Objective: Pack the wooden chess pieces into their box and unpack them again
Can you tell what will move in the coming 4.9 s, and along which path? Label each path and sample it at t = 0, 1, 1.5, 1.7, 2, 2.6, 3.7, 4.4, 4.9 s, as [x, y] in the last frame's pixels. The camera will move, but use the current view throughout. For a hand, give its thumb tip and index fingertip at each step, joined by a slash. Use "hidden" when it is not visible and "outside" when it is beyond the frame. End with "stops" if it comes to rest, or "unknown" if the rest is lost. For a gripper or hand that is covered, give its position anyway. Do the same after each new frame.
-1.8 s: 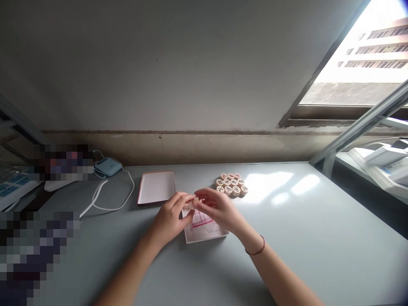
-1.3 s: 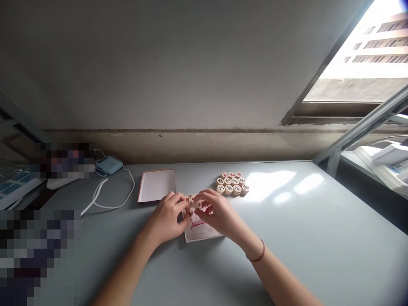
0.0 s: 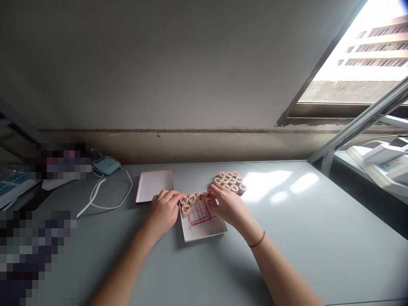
round wooden chess piece, red character: [222, 174] [219, 173] [205, 194] [215, 189] [211, 194] [196, 207] stops
round wooden chess piece: hidden hidden [202, 200] [192, 208] [195, 211] hidden hidden hidden hidden
round wooden chess piece, red character: [229, 174] [229, 174] [229, 174] [229, 174] [229, 174] [229, 174] [229, 171] [217, 186] [216, 195]
round wooden chess piece: hidden hidden hidden hidden hidden hidden hidden [199, 196] [203, 209]
left hand: [172, 203]/[185, 197] [175, 197]/[183, 191] [203, 203]/[208, 190] [196, 207]/[200, 206] [197, 212]/[198, 214] [188, 213]/[189, 195] [191, 202]/[187, 185] [208, 197]/[208, 192] [206, 211]/[206, 212]
right hand: [212, 201]/[210, 199] [218, 174]/[218, 168] [200, 197]/[199, 188] [212, 188]/[212, 189] [209, 197]/[209, 195] [200, 212]/[197, 214] [227, 174]/[227, 171] [216, 187]/[214, 186] [216, 201]/[213, 195]

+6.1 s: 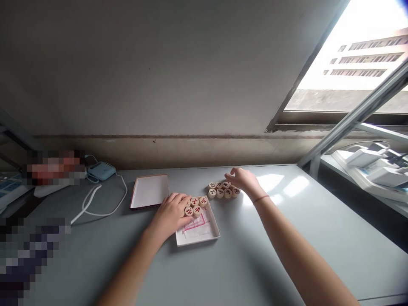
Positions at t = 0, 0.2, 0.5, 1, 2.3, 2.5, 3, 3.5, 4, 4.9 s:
round wooden chess piece, red character: [230, 178] [229, 178] [215, 182] [218, 192] [206, 207] stops
round wooden chess piece: hidden hidden [216, 187] [205, 210] hidden hidden hidden hidden hidden hidden
round wooden chess piece, black character: [212, 185] [212, 185] [212, 185] [212, 185] [212, 185] [211, 184] [208, 182] [201, 201] [203, 201] [192, 221]
round wooden chess piece: hidden hidden hidden hidden hidden hidden hidden [193, 204] [181, 226] [183, 226]
left hand: [193, 216]/[193, 198] [193, 217]/[193, 199] [202, 213]/[198, 188] [203, 213]/[208, 213] [183, 216]/[187, 200] [189, 218]/[188, 196] [185, 207]/[186, 194] [191, 212]/[198, 201] [180, 228]/[184, 232] [182, 223]/[188, 222]
right hand: [229, 176]/[230, 178] [229, 178]/[231, 179] [213, 181]/[214, 182] [215, 192]/[214, 191] [208, 208]/[208, 209] [210, 187]/[209, 184] [206, 184]/[205, 183] [200, 197]/[200, 197] [200, 203]/[201, 203] [194, 225]/[190, 226]

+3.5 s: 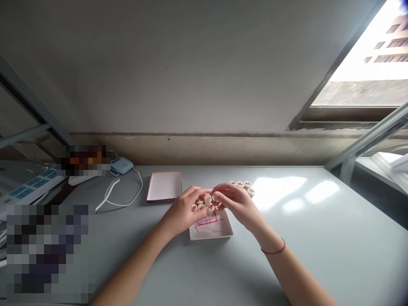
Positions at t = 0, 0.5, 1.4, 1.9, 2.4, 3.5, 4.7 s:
round wooden chess piece, black character: [215, 197] [216, 198] [205, 217] [204, 217] [195, 218] stops
round wooden chess piece: [207, 200] [194, 220] [196, 220] [195, 221] hidden hidden hidden
round wooden chess piece, black character: [233, 183] [233, 183] [233, 183] [233, 183] [233, 183] [230, 182] [218, 197]
left hand: [205, 207]/[212, 197] [193, 222]/[197, 226] [195, 218]/[201, 218] [194, 222]/[195, 222] [184, 205]/[191, 206] [190, 204]/[196, 205] [203, 221]/[206, 223]
right hand: [214, 194]/[214, 193] [214, 200]/[214, 200] [207, 221]/[203, 221] [207, 221]/[202, 222] [203, 221]/[197, 224] [229, 183]/[228, 181] [216, 196]/[217, 198]

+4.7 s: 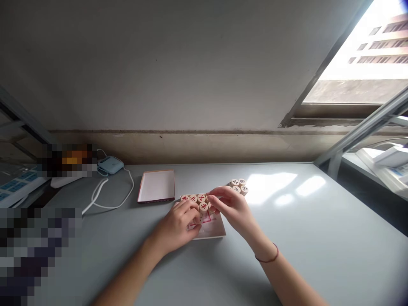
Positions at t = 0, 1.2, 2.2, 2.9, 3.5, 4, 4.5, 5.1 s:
round wooden chess piece, black character: [210, 197] [197, 218] stops
round wooden chess piece, black character: [235, 183] [235, 183] [233, 176] [216, 199] [219, 201] [205, 214] stops
round wooden chess piece: hidden hidden hidden [205, 207] [206, 218] hidden hidden hidden
left hand: [196, 222]/[198, 224] [187, 220]/[188, 220] [201, 218]/[205, 203] [204, 213]/[211, 205] [205, 221]/[207, 220] [200, 223]/[205, 197] stops
right hand: [208, 197]/[210, 198] [203, 221]/[201, 224] [229, 177]/[229, 174] [216, 194]/[215, 196] [216, 202]/[219, 203] [203, 223]/[205, 225] [207, 220]/[207, 227] [238, 178]/[242, 179]

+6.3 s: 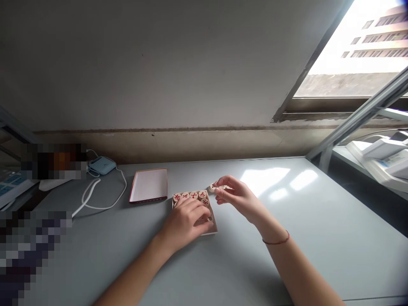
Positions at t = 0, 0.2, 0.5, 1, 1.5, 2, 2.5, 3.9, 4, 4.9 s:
round wooden chess piece, black character: [217, 189] [219, 189] [212, 211] [207, 212] stops
round wooden chess piece, black character: [213, 186] [213, 186] [213, 186] [213, 186] [213, 188] [204, 192] [196, 205] [185, 226] [184, 227] [178, 229]
round wooden chess piece: hidden hidden hidden hidden hidden [202, 198] [178, 223] [177, 231] [177, 231] hidden
left hand: [208, 219]/[207, 220] [209, 219]/[207, 222] [199, 217]/[201, 208] [191, 218]/[192, 213] [194, 219]/[194, 215] [198, 215]/[199, 193] [180, 224]/[182, 224] [167, 220]/[173, 224] [168, 217]/[173, 222] [172, 216]/[177, 222]
right hand: [215, 189]/[218, 189] [215, 190]/[216, 189] [214, 217]/[210, 215] [210, 216]/[206, 216] [215, 193]/[209, 185] [201, 196]/[200, 190] [192, 209]/[191, 204] [185, 233]/[189, 235] [186, 231]/[192, 236] [206, 219]/[201, 217]

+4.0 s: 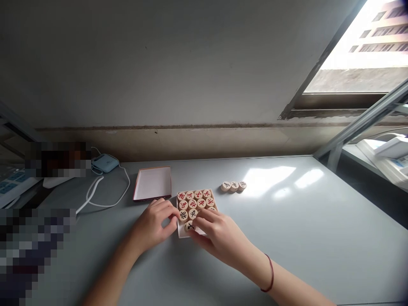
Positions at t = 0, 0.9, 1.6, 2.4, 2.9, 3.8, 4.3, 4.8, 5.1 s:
round wooden chess piece, black character: [226, 185] [226, 185] [222, 187] [206, 205] [206, 208] [195, 228] stops
round wooden chess piece: hidden hidden [223, 193] [194, 227] [194, 229] hidden hidden hidden hidden
round wooden chess piece, black character: [234, 185] [234, 185] [234, 185] [234, 185] [234, 185] [234, 185] [231, 187] [218, 195] [211, 201]
round wooden chess piece: hidden hidden hidden hidden hidden hidden hidden [216, 199] [204, 204]
left hand: [173, 216]/[178, 221] [177, 215]/[183, 221] [190, 202]/[195, 195] [190, 229]/[193, 228] [193, 233]/[194, 230] [190, 237]/[193, 223] [200, 240]/[202, 223] [206, 234]/[204, 215] [210, 211]/[211, 205]
right hand: [192, 230]/[197, 236] [211, 218]/[207, 216] [220, 191]/[216, 186] [204, 209]/[202, 205] [206, 216]/[202, 206] [206, 210]/[202, 205] [231, 190]/[224, 183] [214, 196]/[212, 191] [208, 204]/[206, 201]

